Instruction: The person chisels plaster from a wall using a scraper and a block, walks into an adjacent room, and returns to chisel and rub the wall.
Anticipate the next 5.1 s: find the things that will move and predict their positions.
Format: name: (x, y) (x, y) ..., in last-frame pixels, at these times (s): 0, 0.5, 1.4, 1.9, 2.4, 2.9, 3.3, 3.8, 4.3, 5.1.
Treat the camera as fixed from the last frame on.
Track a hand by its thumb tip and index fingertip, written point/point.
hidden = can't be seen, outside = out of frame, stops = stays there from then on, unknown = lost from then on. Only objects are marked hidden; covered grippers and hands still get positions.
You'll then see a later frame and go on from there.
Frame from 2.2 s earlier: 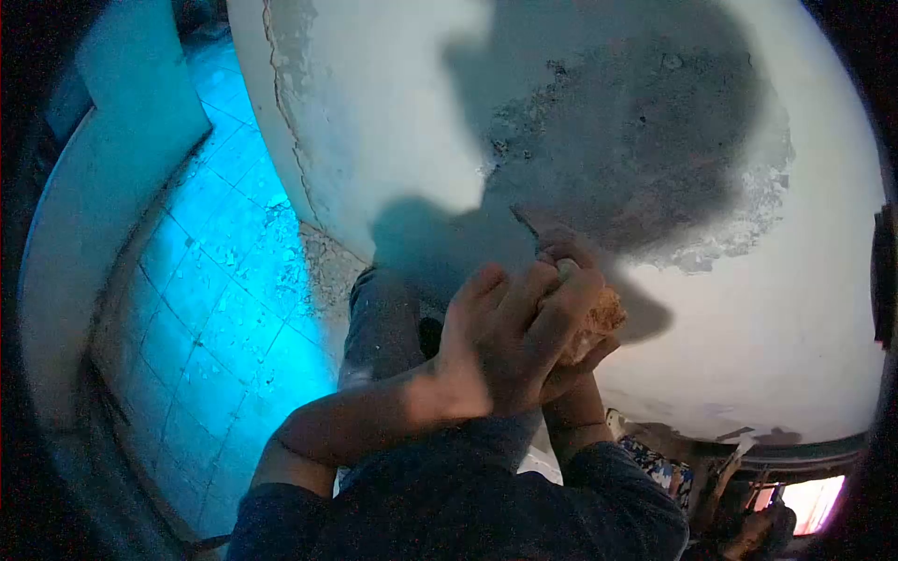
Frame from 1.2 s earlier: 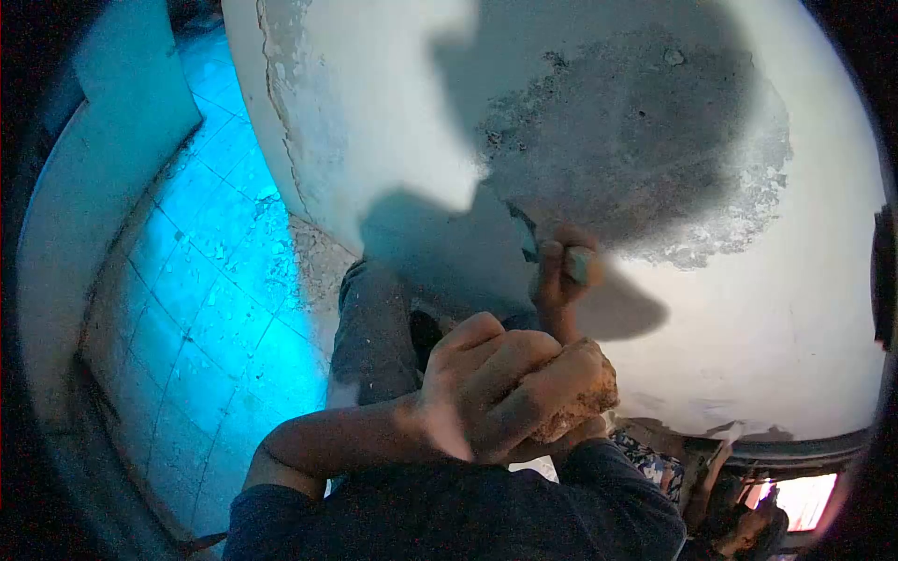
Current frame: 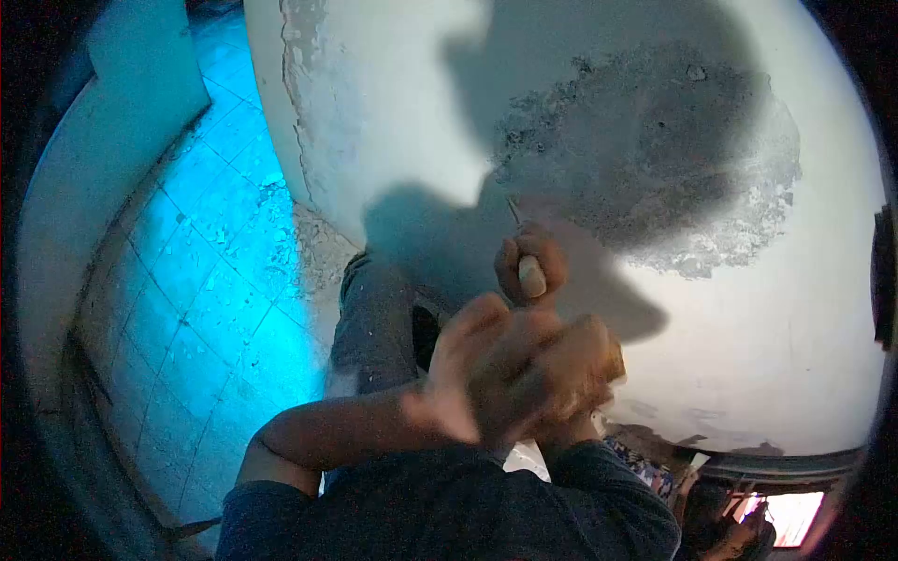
metal scraper with yellow handle: (522, 236) (535, 236) (538, 248) (541, 250) (540, 252) (537, 253) (532, 252) (554, 250) (539, 242) (542, 248)
small brown block: (585, 379) (582, 382) (576, 396) (580, 342) (580, 366) (584, 396) (567, 327) (594, 387) (595, 361) (595, 394)
left hand: (576, 384)/(586, 321) (561, 398)/(566, 352) (571, 422)/(581, 367) (558, 414)/(572, 349) (560, 408)/(563, 353) (566, 421)/(579, 361) (556, 360)/(553, 293) (572, 423)/(595, 380) (577, 378)/(587, 319) (566, 412)/(588, 361)
right hand: (492, 241)/(508, 244) (548, 236)/(541, 238) (512, 254)/(517, 257) (529, 270)/(530, 272) (514, 261)/(524, 266) (516, 258)/(525, 267) (520, 254)/(523, 262) (546, 261)/(547, 260) (526, 249)/(523, 251) (550, 265)/(541, 269)

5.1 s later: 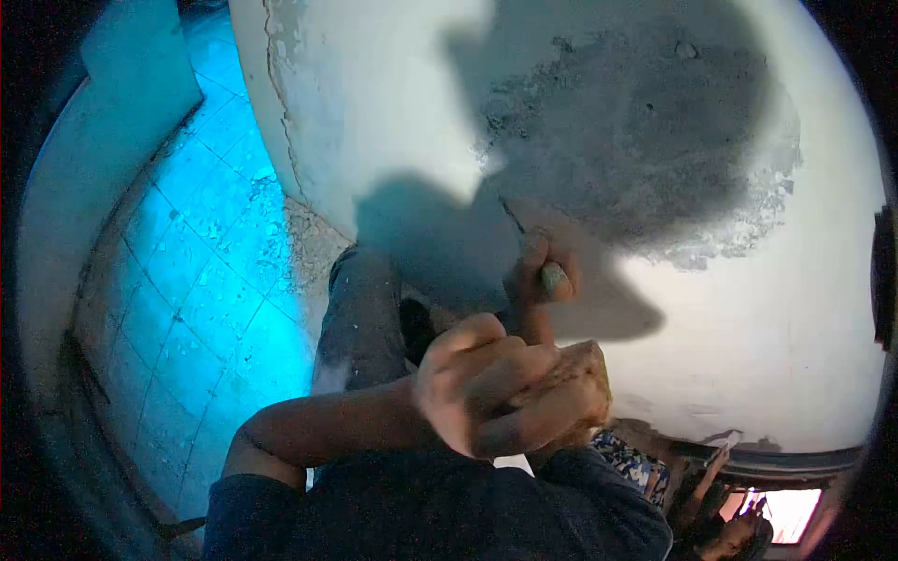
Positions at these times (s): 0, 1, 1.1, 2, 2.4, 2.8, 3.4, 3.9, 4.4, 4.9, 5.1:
metal scraper with yellow handle: (528, 238) (497, 225) (506, 231) (530, 236) (521, 229) (518, 228) (494, 235) (543, 238) (543, 307) (548, 369) (539, 375)
small brown block: (574, 394) (538, 313) (544, 348) (549, 374) (555, 351) (571, 381) (556, 390) (396, 289) (294, 321) (278, 316) (268, 334)
left hand: (543, 411)/(564, 358) (528, 336)/(533, 274) (530, 364)/(538, 297) (529, 381)/(551, 309) (550, 387)/(569, 334) (563, 385)/(580, 314) (551, 407)/(562, 357) (404, 282)/(389, 258) (271, 304)/(287, 305) (258, 302)/(276, 298) (247, 324)/(265, 318)
right hand: (535, 256)/(527, 260) (506, 246)/(506, 241) (512, 250)/(512, 244) (519, 252)/(528, 242) (506, 249)/(515, 246) (508, 243)/(520, 239) (499, 231)/(504, 236) (568, 233)/(563, 235) (572, 321)/(574, 296) (554, 351)/(578, 341) (554, 353)/(560, 353)

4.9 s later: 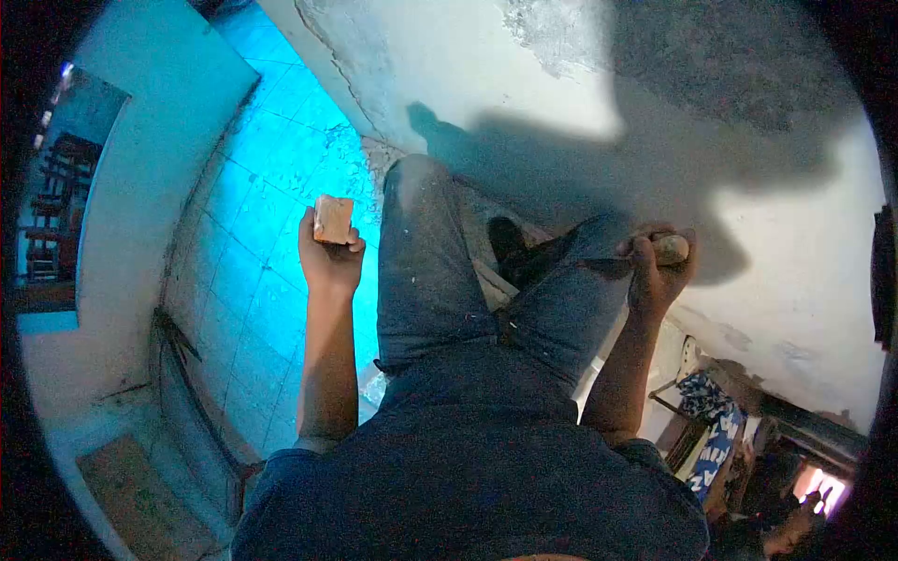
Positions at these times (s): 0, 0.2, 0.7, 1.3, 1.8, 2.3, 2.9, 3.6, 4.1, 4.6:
metal scraper with yellow handle: (629, 261) (617, 268) (588, 269) (619, 166) (569, 82) (587, 75) (597, 84) (552, 127) (650, 210) (792, 155)
small brown block: (333, 220) (326, 242) (303, 274) (316, 276) (322, 249) (399, 182) (612, 187) (459, 201) (512, 202) (502, 190)
left hand: (311, 210)/(330, 203) (305, 235)/(322, 226) (283, 270)/(299, 261) (291, 268)/(311, 259) (298, 237)/(317, 235) (363, 154)/(386, 149) (605, 250)/(630, 158) (449, 184)/(452, 174) (504, 181)/(511, 191) (492, 170)/(505, 187)
right hand: (634, 238)/(661, 228) (634, 239)/(642, 241) (648, 254)/(630, 257) (694, 156)/(672, 189) (583, 58)/(579, 76) (578, 91)/(583, 105) (570, 92)/(582, 111) (521, 141)/(543, 143) (643, 206)/(660, 182) (840, 166)/(810, 153)

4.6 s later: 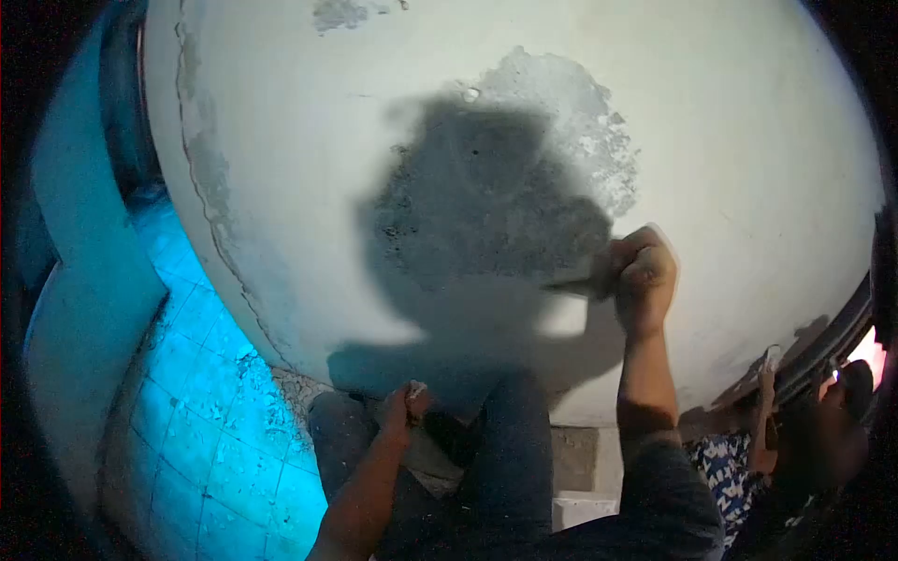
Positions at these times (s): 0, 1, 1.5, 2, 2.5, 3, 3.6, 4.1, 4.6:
metal scraper with yellow handle: (606, 280) (595, 98) (611, 100) (514, 170) (505, 139) (561, 167) (714, 155) (648, 79) (609, 68)
right hand: (637, 263)/(623, 262) (698, 81)/(677, 119) (704, 79)/(688, 115) (449, 241)/(458, 217) (434, 201)/(452, 191) (501, 249)/(504, 214) (854, 267)/(806, 207) (788, 116)/(721, 73) (750, 80)/(683, 56)

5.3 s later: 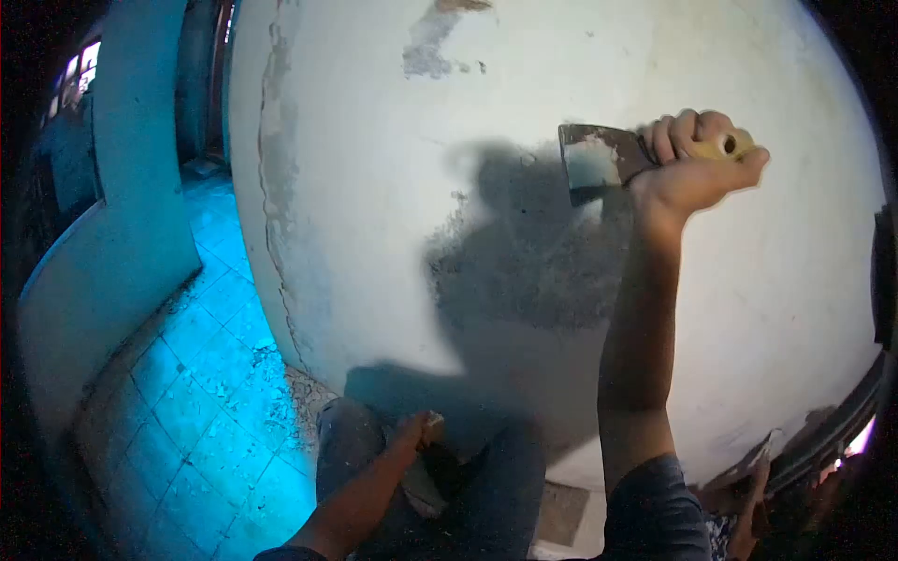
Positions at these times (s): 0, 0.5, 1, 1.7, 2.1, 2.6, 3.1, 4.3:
metal scraper with yellow handle: (647, 151) (601, 36) (538, 50) (623, 225) (561, 220) (542, 215) (529, 215) (413, 449)
small brown block: (432, 426) (435, 424) (436, 425) (430, 426) (401, 400) (617, 328) (709, 338) (371, 429)
left hand: (425, 412)/(427, 417) (428, 413)/(428, 415) (427, 413)/(418, 416) (426, 417)/(431, 422) (395, 385)/(393, 384) (607, 349)/(634, 285) (680, 334)/(717, 302) (376, 428)/(361, 419)
right hand: (766, 162)/(708, 143) outside outside (745, 240)/(691, 224) (647, 220)/(605, 243) (559, 202)/(547, 231) (557, 216)/(540, 236) (414, 452)/(410, 440)

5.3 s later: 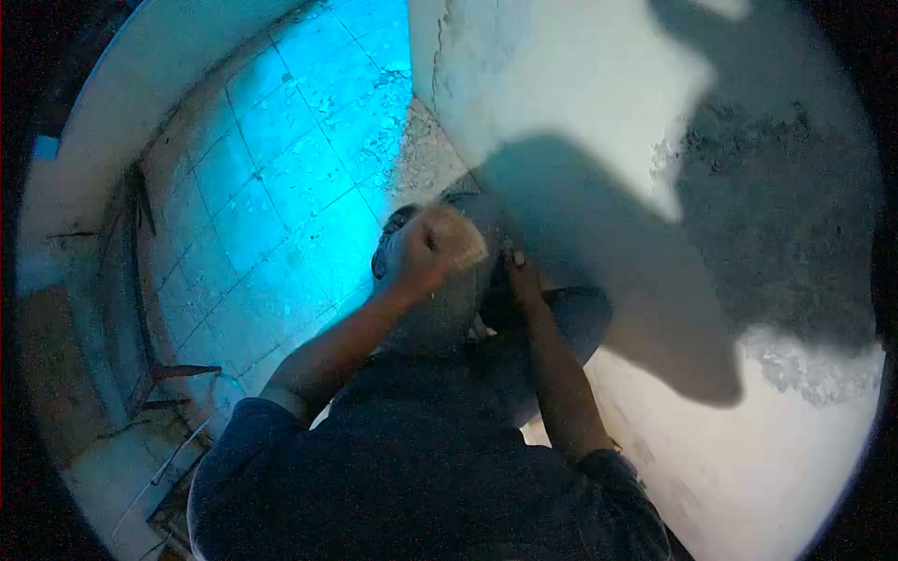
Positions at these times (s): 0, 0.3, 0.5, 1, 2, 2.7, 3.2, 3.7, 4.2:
metal scraper with yellow handle: (516, 259) (520, 256) (526, 254) (529, 235) (538, 162) outside hidden hidden hidden
small brown block: (457, 238) (400, 190) (467, 225) (475, 218) (171, 287) (81, 206) hidden hidden hidden
left hand: (457, 233)/(449, 216) (395, 173)/(395, 172) (468, 216)/(456, 199) (476, 224)/(462, 200) (142, 281)/(164, 285) (72, 201)/(80, 196) unknown
right hand: (507, 254)/(512, 264) (513, 255)/(514, 254) (520, 256)/(527, 260) (494, 220)/(498, 224) (509, 154)/(516, 155) outside unknown

